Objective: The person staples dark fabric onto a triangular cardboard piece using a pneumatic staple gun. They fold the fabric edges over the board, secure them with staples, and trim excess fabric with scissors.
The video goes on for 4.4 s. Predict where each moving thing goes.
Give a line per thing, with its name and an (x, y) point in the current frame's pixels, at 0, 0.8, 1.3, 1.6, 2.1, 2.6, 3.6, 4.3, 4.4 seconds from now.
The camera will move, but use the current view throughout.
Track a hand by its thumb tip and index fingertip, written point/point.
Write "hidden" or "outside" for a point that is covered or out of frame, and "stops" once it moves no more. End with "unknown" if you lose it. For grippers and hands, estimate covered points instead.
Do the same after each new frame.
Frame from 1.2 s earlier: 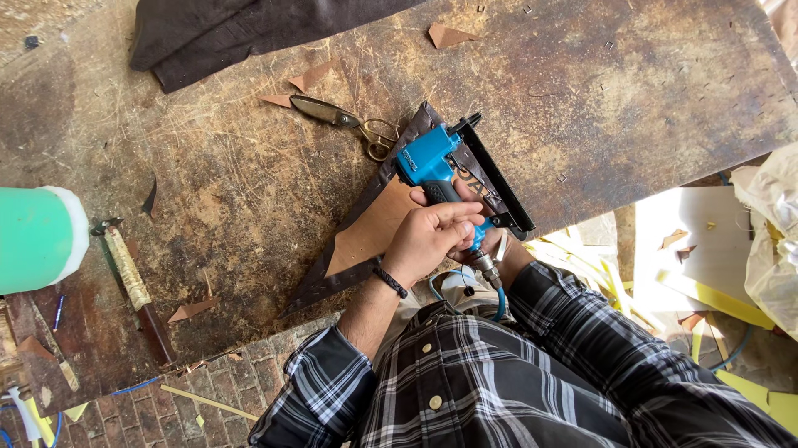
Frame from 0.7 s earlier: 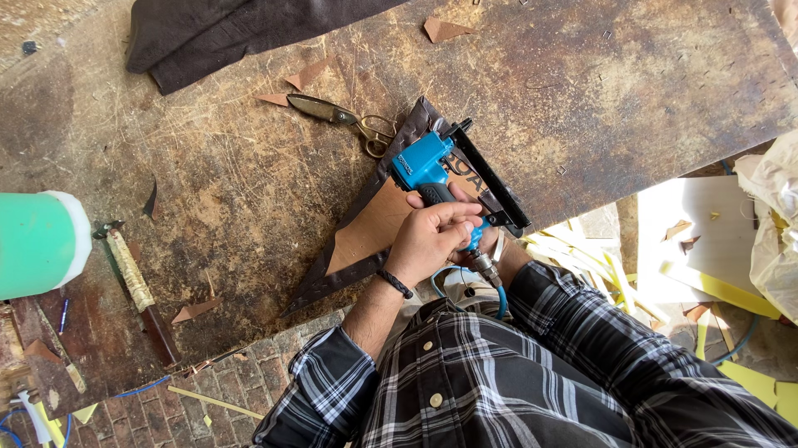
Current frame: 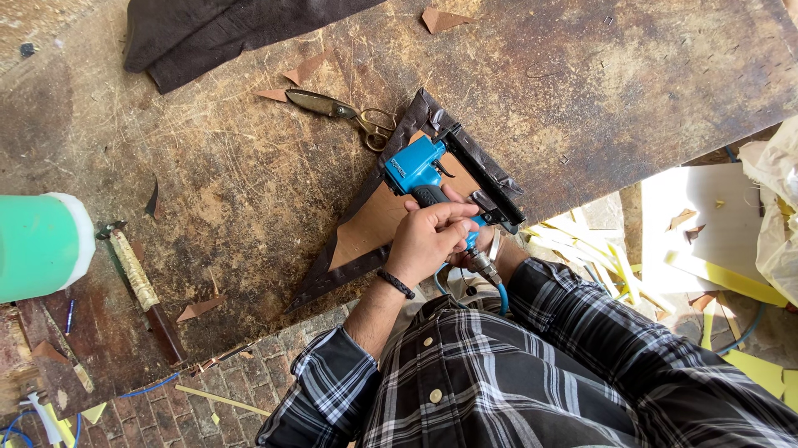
blue pneumatic staple gun: (436, 182) (467, 154) (445, 159) (462, 158) (488, 145) (488, 131) (429, 169) (420, 211) (419, 209)
triangular board with dark fabric edges: (384, 214) (384, 214) (384, 214) (384, 214) (384, 214) (384, 214) (384, 214) (365, 213) (367, 215)
left hand: (468, 222)/(475, 209) (417, 201)/(434, 207) (429, 205)/(399, 170) (437, 204)/(412, 192) (419, 222)/(419, 224) (383, 212)/(412, 204) (388, 191)/(418, 204) (373, 225)/(386, 230) (362, 206)/(389, 214)
right hand: (462, 200)/(442, 184) (455, 172)/(473, 169) (433, 190)/(464, 170) (445, 183)/(471, 165) (475, 165)/(490, 154) (475, 153)/(487, 140) (431, 208)/(436, 184) (436, 235)/(455, 237) (433, 239)/(450, 248)

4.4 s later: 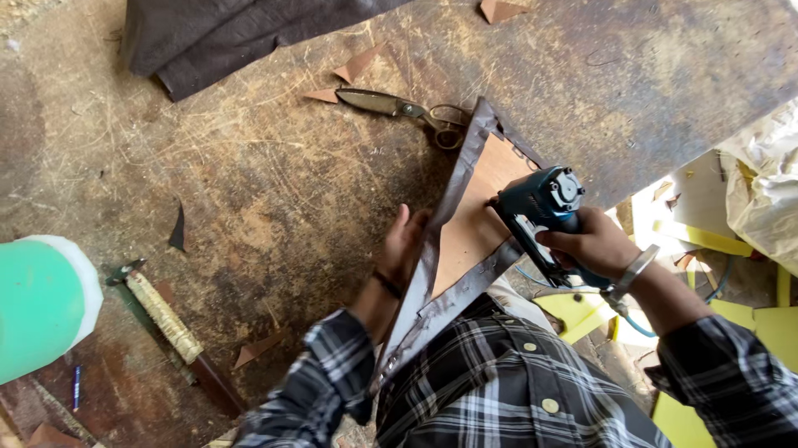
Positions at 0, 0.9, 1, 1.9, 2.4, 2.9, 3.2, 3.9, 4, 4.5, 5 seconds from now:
blue pneumatic staple gun: (544, 214) (508, 218) (512, 216) (494, 196) (641, 139) (648, 123) (670, 121) (670, 121) (670, 121) (663, 126) (664, 195)
triangular board with dark fabric edges: (470, 224) (464, 244) (470, 246) (475, 246) (390, 137) (458, 254) (486, 234) (543, 256) (550, 261) (519, 261) (493, 249)
left hand: (418, 211)/(433, 216) (460, 235)/(456, 203) (464, 241)/(458, 202) (468, 250)/(460, 198) (402, 196)/(381, 180) (535, 256)/(521, 249) (543, 212)/(523, 213) (570, 214)/(553, 222) (570, 212)/(553, 219) (566, 227)/(548, 224) (557, 235)/(559, 188)
right hand: (537, 242)/(552, 249) (521, 243)/(537, 240) (519, 240)/(539, 237) (501, 216)/(527, 223) (628, 173)/(637, 131) (641, 147)/(628, 121) (620, 222)/(620, 207) (611, 228)/(584, 201) (609, 230)/(594, 200) (622, 157)/(662, 114) (636, 219)/(648, 204)

